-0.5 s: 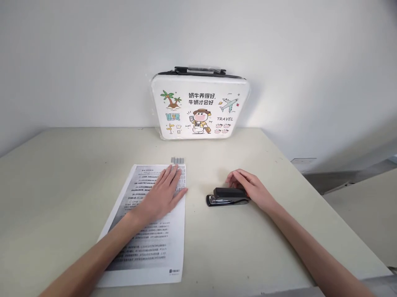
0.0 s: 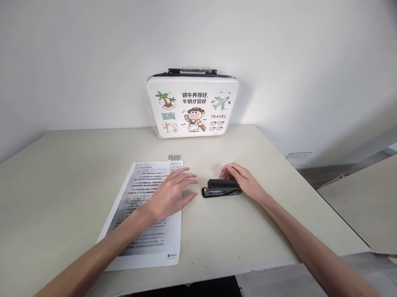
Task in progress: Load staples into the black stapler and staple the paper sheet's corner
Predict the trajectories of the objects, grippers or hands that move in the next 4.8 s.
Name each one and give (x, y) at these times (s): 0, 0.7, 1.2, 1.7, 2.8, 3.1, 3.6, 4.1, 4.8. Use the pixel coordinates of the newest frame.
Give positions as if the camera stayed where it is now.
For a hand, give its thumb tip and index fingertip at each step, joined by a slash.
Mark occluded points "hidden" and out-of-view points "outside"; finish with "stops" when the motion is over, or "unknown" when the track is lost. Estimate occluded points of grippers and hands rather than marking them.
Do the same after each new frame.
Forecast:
silver staple strip: (170, 157) (170, 157) (170, 157) (170, 157) (180, 172) (183, 177) (182, 180) (187, 187) (197, 190)
left hand: (195, 193)/(199, 185) (191, 195)/(190, 191) (168, 163)/(167, 157) (169, 158)/(168, 158) (179, 173)/(176, 172) (180, 176)/(184, 181) (181, 177)/(181, 186) (188, 186)/(190, 184) (196, 193)/(197, 191)

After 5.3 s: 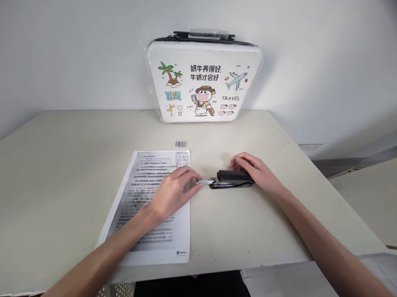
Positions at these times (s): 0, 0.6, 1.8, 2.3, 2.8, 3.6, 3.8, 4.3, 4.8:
black stapler: (233, 179) (225, 195) (221, 202) (225, 202) (229, 202) (218, 205) stops
printed paper sheets: (153, 204) (153, 204) (153, 223) (164, 237) (164, 243) (178, 243) (181, 245) (186, 243) (188, 242)
left hand: (202, 184)/(202, 181) (213, 213)/(213, 200) (143, 284)/(166, 251) outside/(184, 280) outside/(189, 284) (213, 227)/(211, 185) (216, 225)/(214, 185) (219, 222)/(216, 186) (219, 221)/(215, 187)
right hand: (236, 157)/(234, 166) (229, 167)/(223, 178) (224, 182)/(224, 194) (230, 183)/(225, 196) (236, 187)/(229, 195) (206, 179)/(201, 182) (204, 180)/(199, 181) (202, 182)/(198, 183) (201, 183)/(199, 185)

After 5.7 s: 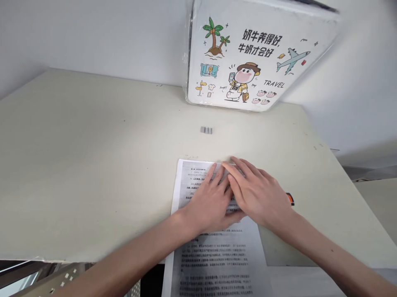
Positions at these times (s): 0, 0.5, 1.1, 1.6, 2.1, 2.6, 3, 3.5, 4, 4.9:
black stapler: (265, 199) (259, 200) (275, 172) (308, 167) (327, 174) (242, 153) (229, 158) (228, 157) (229, 157) (234, 165)
printed paper sheets: (215, 229) (211, 230) (181, 225) (254, 192) (309, 172) (308, 175) stops
left hand: (248, 211)/(241, 179) (248, 215)/(241, 175) (160, 236)/(173, 200) (249, 222)/(251, 181) (319, 188)/(311, 171) (204, 140)/(202, 143) (201, 141)/(203, 144) (189, 134)/(193, 136) (191, 124)/(193, 133) (195, 141)/(210, 146)
right hand: (231, 179)/(220, 165) (258, 187)/(245, 178) (277, 179)/(280, 170) (314, 174)/(320, 168) (341, 184)/(340, 174) (246, 158)/(246, 152) (251, 150)/(236, 154) (254, 148)/(242, 153) (235, 165)/(238, 158) (250, 169)/(241, 176)

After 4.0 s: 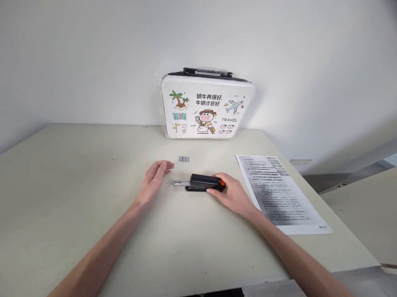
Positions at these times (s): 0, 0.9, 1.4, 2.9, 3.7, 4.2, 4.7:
black stapler: (205, 183) (204, 189) (207, 184) (200, 177) (164, 161) stops
silver staple strip: hidden (190, 184) hidden (171, 176) hidden hidden hidden
left hand: (167, 161)/(172, 167) (175, 172)/(187, 175) (184, 177)/(189, 176) (169, 173)/(171, 167) (157, 168)/(160, 162) (180, 171)/(191, 176) (186, 178)/(192, 181)
right hand: (209, 189)/(212, 183) (215, 192)/(207, 199) (227, 189)/(212, 192) (201, 184)/(207, 179) (169, 166)/(164, 159) (186, 186)/(186, 187) (267, 165)/(265, 170)

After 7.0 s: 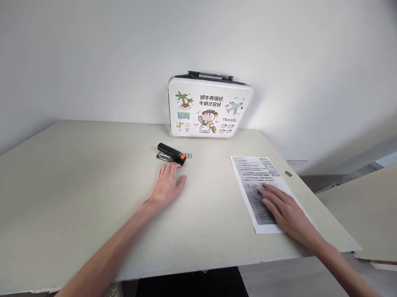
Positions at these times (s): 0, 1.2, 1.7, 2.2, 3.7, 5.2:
black stapler: (171, 154) (171, 154) (171, 154) (172, 152) (233, 186) (229, 187)
printed paper sheets: (265, 191) (159, 217) (162, 215) stops
left hand: (184, 177)/(183, 169) (154, 177)/(151, 168) (157, 160)/(156, 154) (170, 151)/(168, 146) (229, 190)/(230, 183) (185, 154)/(187, 151)
right hand: (266, 203)/(258, 190) (234, 171)/(230, 172) (236, 169)/(232, 172) (236, 170)/(232, 173) (243, 167)/(237, 169) (239, 171)/(231, 181)

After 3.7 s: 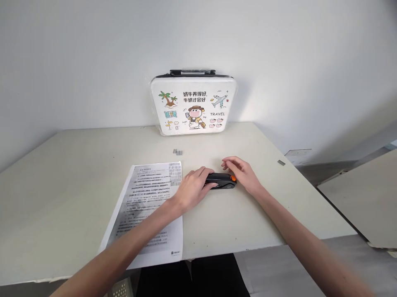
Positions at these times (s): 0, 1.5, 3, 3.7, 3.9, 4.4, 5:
black stapler: (220, 180) (215, 182) (208, 185) (208, 185) (209, 186) (212, 184) (216, 184)
silver staple strip: (175, 151) (174, 152) (166, 176) (169, 182) (172, 182) (178, 186) (185, 189)
left hand: (215, 184)/(215, 177) (174, 153)/(177, 150) (175, 171)/(175, 169) (180, 179)/(181, 177) (181, 179)/(182, 178) (186, 186)/(188, 184) (190, 191)/(191, 190)
right hand: (227, 161)/(223, 164) (222, 165)/(217, 175) (199, 184)/(196, 186) (200, 185)/(199, 188) (200, 185)/(200, 189) (204, 189)/(196, 185) (215, 192)/(211, 178)

